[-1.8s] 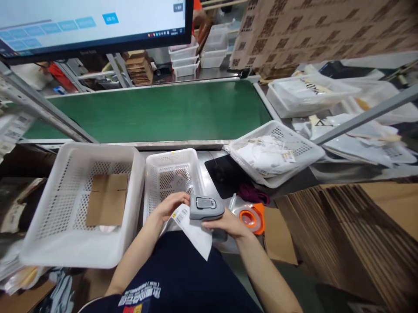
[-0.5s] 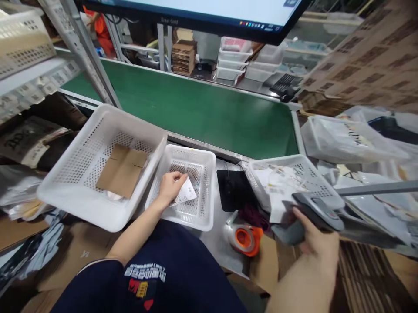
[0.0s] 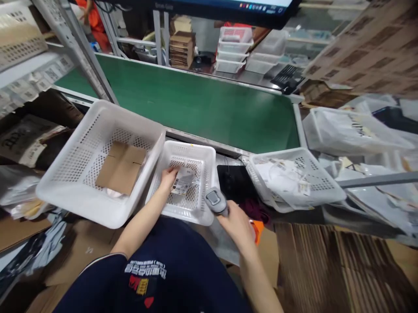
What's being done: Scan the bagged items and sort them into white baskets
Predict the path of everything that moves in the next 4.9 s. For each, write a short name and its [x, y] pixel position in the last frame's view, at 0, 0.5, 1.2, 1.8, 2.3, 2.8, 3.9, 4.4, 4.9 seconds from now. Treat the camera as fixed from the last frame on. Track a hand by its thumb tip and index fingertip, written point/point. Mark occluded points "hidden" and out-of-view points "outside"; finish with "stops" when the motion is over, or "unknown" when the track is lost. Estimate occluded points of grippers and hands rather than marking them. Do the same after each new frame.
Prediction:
gray barcode scanner: [216, 202] [195, 217] [204, 216] [208, 216] [190, 213] [185, 202] [185, 200] [213, 195] [191, 196]
flat brown cardboard box: [121, 168] [121, 168] [111, 163] [207, 175] stops
bagged pink puff: hidden hidden hidden [128, 171] [125, 167] [158, 156] hidden [174, 176] [174, 176]
bagged pink puff: hidden hidden [140, 158] [140, 158] [140, 158] hidden [148, 155] [172, 193] [172, 193]
bagged pink puff: hidden hidden hidden [117, 190] [117, 190] [117, 190] [117, 190] [117, 190] [108, 171]
left hand: [180, 166]/[180, 172] [176, 175]/[177, 173] [99, 166]/[94, 172] [125, 168]/[123, 165] [123, 158]/[118, 160] [149, 154]/[143, 157] [156, 163]/[147, 150] [123, 176]/[129, 163] [96, 176]/[99, 177]
right hand: [217, 211]/[220, 208] [201, 228]/[200, 225] [203, 222]/[203, 216] [206, 223]/[207, 213] [196, 218]/[187, 206] [189, 211]/[183, 190] [187, 206]/[184, 173] [207, 203]/[210, 194] [193, 204]/[194, 191]

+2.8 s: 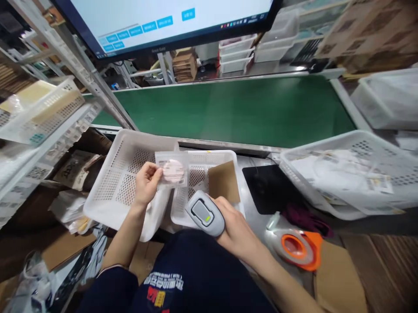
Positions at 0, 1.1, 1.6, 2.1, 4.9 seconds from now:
gray barcode scanner: [205, 214] [201, 211] [239, 204] [216, 207] [247, 196]
bagged pink puff: [172, 170] hidden [194, 187] [194, 187] hidden
bagged pink puff: hidden [164, 170] [193, 205] [193, 205] hidden
bagged pink puff: [142, 206] [142, 206] [142, 206] [132, 189] hidden
left hand: [164, 169]/[159, 173] [170, 177]/[162, 166] [146, 192]/[150, 179] [123, 194]/[126, 195] [140, 183]/[129, 178]
right hand: [211, 222]/[201, 201] [205, 217]/[197, 184] [233, 213]/[236, 203] [219, 216]/[219, 201] [234, 196]/[238, 190]

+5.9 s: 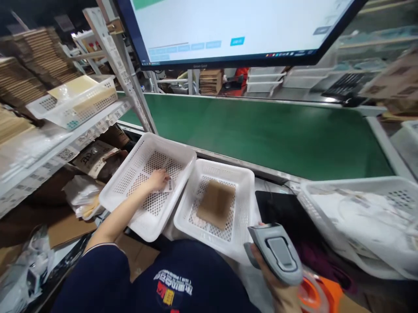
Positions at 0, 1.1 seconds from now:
gray barcode scanner: [277, 252] [235, 243]
small labeled bag: [166, 183] [224, 218]
left hand: [164, 183]/[167, 181] [178, 185]/[185, 179]
right hand: [249, 243]/[260, 232] [235, 254]/[239, 255]

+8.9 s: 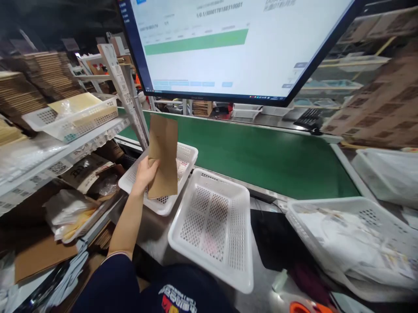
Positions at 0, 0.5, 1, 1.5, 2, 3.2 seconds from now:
gray barcode scanner: hidden hidden [266, 268] [221, 232] [219, 247] [249, 273]
long flat cardboard box: [163, 157] [210, 206] stops
small labeled bag: hidden [171, 175] [172, 175] [211, 201] [232, 237] [232, 237]
bagged thin black stick: hidden hidden hidden [165, 176] hidden [213, 229]
left hand: [160, 163]/[159, 162] [169, 173]/[165, 166] [166, 167]/[166, 167] [199, 188]/[197, 184] unknown

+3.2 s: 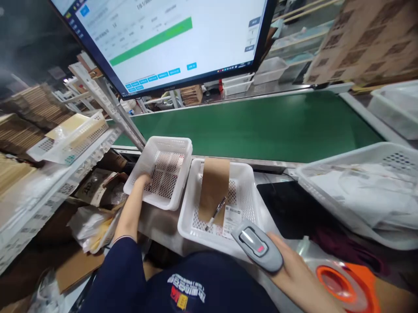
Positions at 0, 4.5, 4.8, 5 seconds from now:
flat brown cardboard box: hidden [151, 162] [209, 194] [209, 194]
left hand: [153, 177]/[152, 177] [144, 176]/[147, 168] [165, 165]/[164, 160] [166, 165]/[165, 162]

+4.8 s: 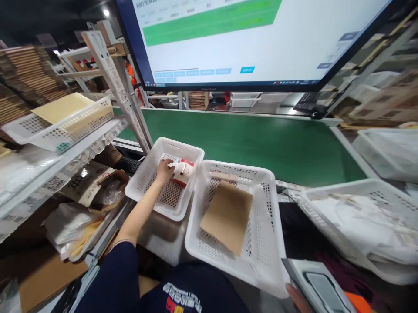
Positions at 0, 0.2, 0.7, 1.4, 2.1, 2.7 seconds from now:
gray barcode scanner: hidden hidden [249, 276] [249, 279] [276, 258] [284, 265]
clear bag with barcode label: [176, 167] [173, 165] [173, 163] [219, 226] stops
red and white packet: [184, 172] [184, 172] [184, 172] [184, 172] [205, 179] [213, 195]
left hand: [174, 169]/[173, 164] [172, 169]/[171, 165] [171, 158]/[171, 159] [187, 171]/[181, 163] [198, 182]/[203, 180] [205, 199]/[211, 200]

